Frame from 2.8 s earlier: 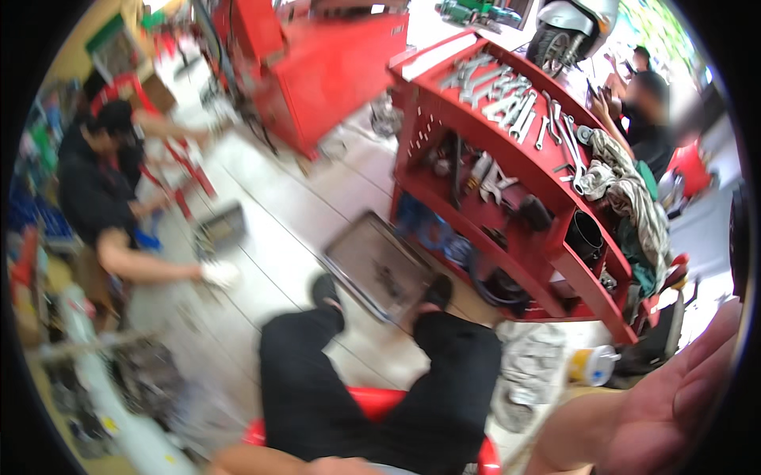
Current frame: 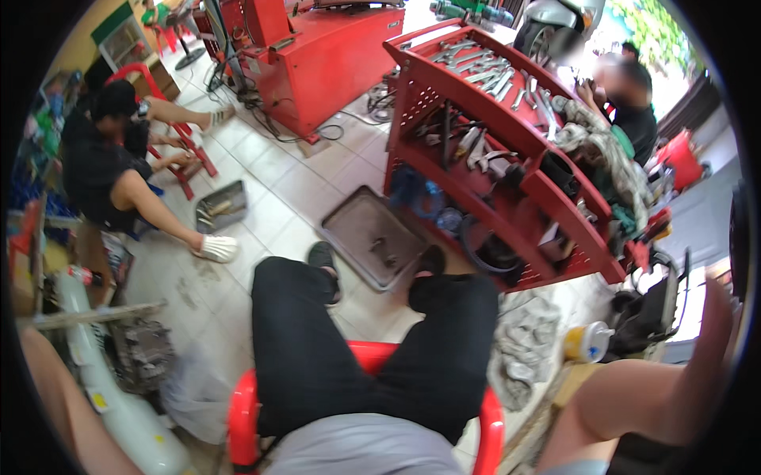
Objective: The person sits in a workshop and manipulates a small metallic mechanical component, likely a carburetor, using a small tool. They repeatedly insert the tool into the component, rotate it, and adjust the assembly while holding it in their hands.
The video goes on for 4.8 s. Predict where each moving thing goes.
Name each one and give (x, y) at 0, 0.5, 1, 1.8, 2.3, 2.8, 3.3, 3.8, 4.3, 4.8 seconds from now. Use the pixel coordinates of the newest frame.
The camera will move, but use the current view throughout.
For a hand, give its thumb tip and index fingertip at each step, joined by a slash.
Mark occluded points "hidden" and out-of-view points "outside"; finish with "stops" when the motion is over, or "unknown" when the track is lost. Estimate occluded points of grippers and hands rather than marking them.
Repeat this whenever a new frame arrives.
metal ring puller with side bolts: (383, 253) (383, 253) (383, 253) (382, 267) (383, 271) (381, 226) (375, 300) (377, 351) (389, 398) (397, 377)
left hand: outside outside (298, 319)/(321, 277) (418, 349)/(419, 344) (423, 354)/(430, 345) (415, 324)/(409, 319) (381, 339)/(379, 299) (402, 358)/(400, 343) (400, 388)/(400, 373) (412, 400)/(404, 376)

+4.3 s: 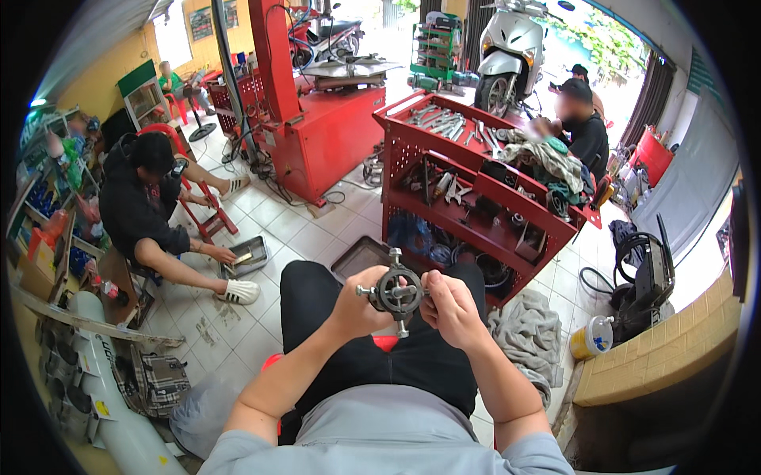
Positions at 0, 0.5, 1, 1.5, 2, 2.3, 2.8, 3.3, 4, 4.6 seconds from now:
metal ring puller with side bolts: (397, 292) (400, 282) (393, 277) (382, 286) (379, 291) (382, 293) (389, 295) (391, 290) (393, 291) (400, 271)
silver hex bolt: hidden hidden hidden hidden (410, 297) (410, 297) (413, 296) (417, 291) (414, 298) (425, 280)
left hand: (405, 299)/(403, 283) (417, 319)/(408, 303) (411, 313)/(409, 301) (386, 295)/(392, 282) (395, 303)/(392, 293) (392, 301)/(390, 288) (394, 300)/(388, 288) (392, 298)/(387, 284) (392, 301)/(391, 285) (393, 286)/(398, 285)
right hand: (433, 272)/(425, 301) (431, 270)/(428, 289) (418, 274)/(422, 271) (402, 290)/(407, 284) (404, 306)/(409, 291) (408, 301)/(408, 301) (412, 298)/(411, 293) (413, 299)/(415, 293) (415, 296)/(412, 297) (421, 289)/(426, 272)

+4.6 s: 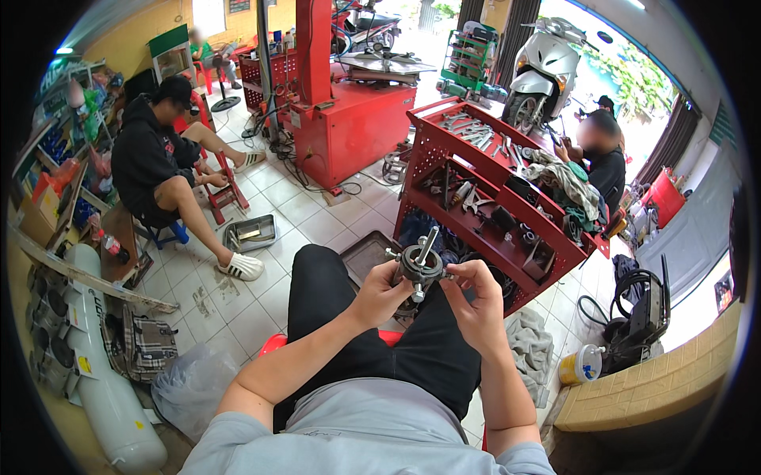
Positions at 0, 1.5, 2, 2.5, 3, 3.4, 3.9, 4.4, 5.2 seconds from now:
left hand: (414, 279)/(417, 278) (415, 290)/(407, 274) stops
right hand: (443, 285)/(450, 269) (458, 273)/(443, 280) (455, 276)/(444, 280) stops

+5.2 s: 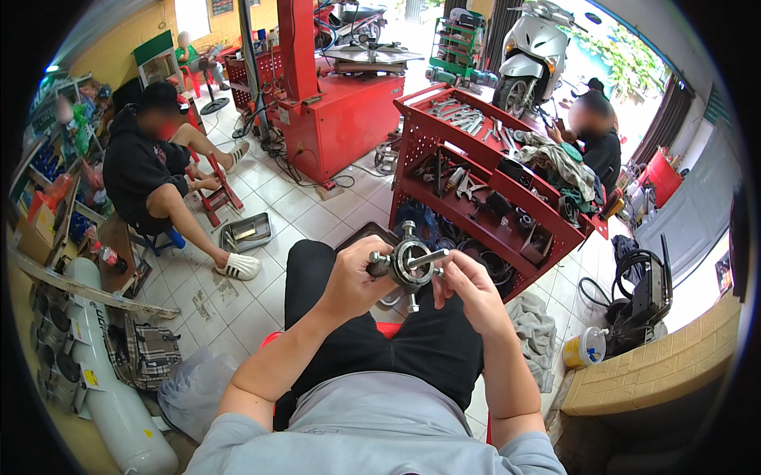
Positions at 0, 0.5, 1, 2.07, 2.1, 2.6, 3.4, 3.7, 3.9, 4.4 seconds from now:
metal ring puller with side bolts: (410, 262) (408, 261) (397, 252) (393, 249) (394, 249) (387, 249) (392, 248) (401, 261) (413, 276) (410, 271)
silver hex bolt: (438, 271) (438, 269) (434, 264) (431, 261) (432, 261) (427, 260) (431, 260) (433, 269) (444, 277) (445, 271)
left hand: (405, 272)/(395, 262) (402, 271)/(393, 259) (394, 264)/(394, 265) (389, 261)/(394, 260) (390, 261)/(395, 260) (386, 260)/(394, 256) (388, 265)/(389, 259) (399, 276)/(401, 267) (408, 281)/(402, 273) (406, 280)/(400, 271)
right hand: (444, 267)/(434, 270) (456, 276)/(446, 248) (520, 260)/(498, 281) (546, 349)/(495, 345) (554, 364)/(499, 358) outside (468, 298)/(474, 301) (438, 255)/(435, 280) (442, 265)/(438, 276) (451, 268)/(444, 278)

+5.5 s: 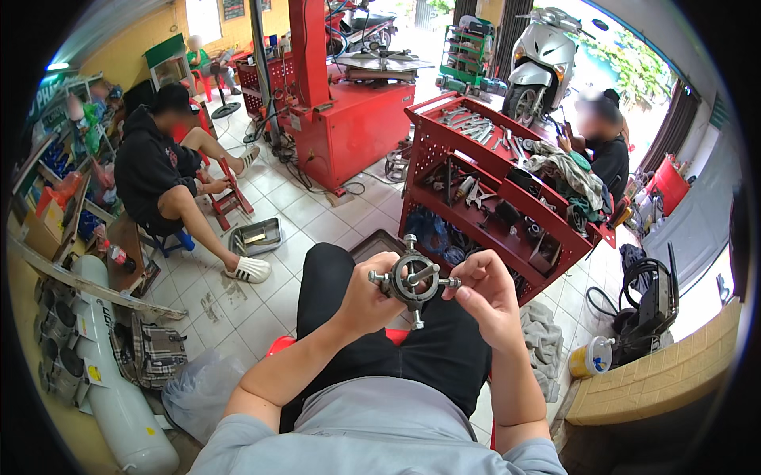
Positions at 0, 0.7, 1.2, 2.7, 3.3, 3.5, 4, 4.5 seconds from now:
metal ring puller with side bolts: (413, 279) (415, 283) (415, 287) (418, 290) (416, 287) (418, 287) (410, 277) (408, 222)
silver hex bolt: (451, 283) (454, 286) (455, 287) (454, 292) (452, 288) (452, 286) (449, 279) (429, 243)
left hand: (417, 291)/(412, 282) (419, 294)/(407, 285) (417, 294)/(398, 283) (414, 294)/(397, 283) (415, 291)/(397, 280) (415, 290)/(398, 279) (407, 286)/(388, 272) (402, 240)/(389, 243)
right hand: (457, 285)/(463, 277) (459, 282)/(456, 274) (460, 282)/(458, 272) (455, 284)/(449, 285) (465, 269)/(444, 287) (460, 270)/(448, 299) (449, 284)/(449, 274) (443, 243)/(440, 235)

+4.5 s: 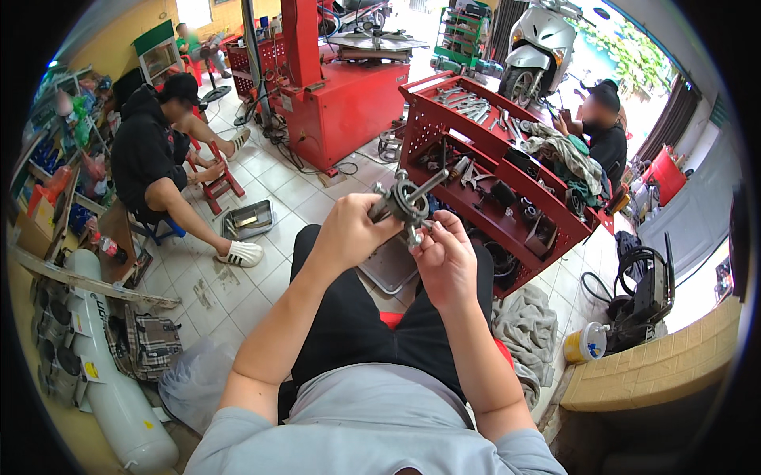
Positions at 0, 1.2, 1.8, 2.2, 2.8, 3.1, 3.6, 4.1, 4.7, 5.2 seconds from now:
metal ring puller with side bolts: (404, 202) (402, 223) (382, 211) (372, 210) (376, 207) (388, 207) (386, 211) stops
silver hex bolt: (427, 224) (420, 234) (408, 239) (404, 271) hidden hidden hidden hidden hidden hidden
left hand: (399, 220)/(384, 223) (414, 218)/(414, 224) (395, 211)/(386, 213) (384, 206)/(375, 212) (388, 204)/(383, 209) (396, 205)/(401, 206) (395, 213)/(402, 212) (392, 210)/(398, 209) stops
right hand: (441, 224)/(438, 215) (425, 226)/(424, 216) (409, 234)/(410, 231) (406, 267)/(404, 263) (411, 238)/(410, 231) (416, 215)/(416, 186) (408, 215)/(408, 184) (402, 213)/(402, 186) (403, 206)/(402, 206) (401, 208)/(401, 206)

